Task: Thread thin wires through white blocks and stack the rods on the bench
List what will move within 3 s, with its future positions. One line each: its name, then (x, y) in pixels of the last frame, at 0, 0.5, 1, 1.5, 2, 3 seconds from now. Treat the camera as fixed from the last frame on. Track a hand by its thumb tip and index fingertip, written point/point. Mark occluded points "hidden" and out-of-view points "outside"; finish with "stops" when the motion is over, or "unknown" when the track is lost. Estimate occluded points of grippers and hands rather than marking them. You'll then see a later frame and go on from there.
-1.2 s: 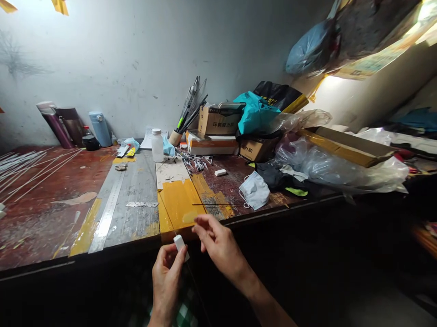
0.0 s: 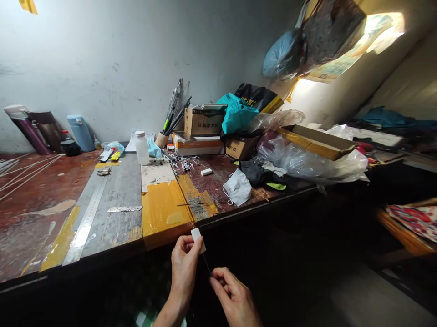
right hand: (210, 277)/(210, 282) (208, 277)/(205, 286) (205, 276)/(204, 289) (211, 295)/(212, 308) unknown

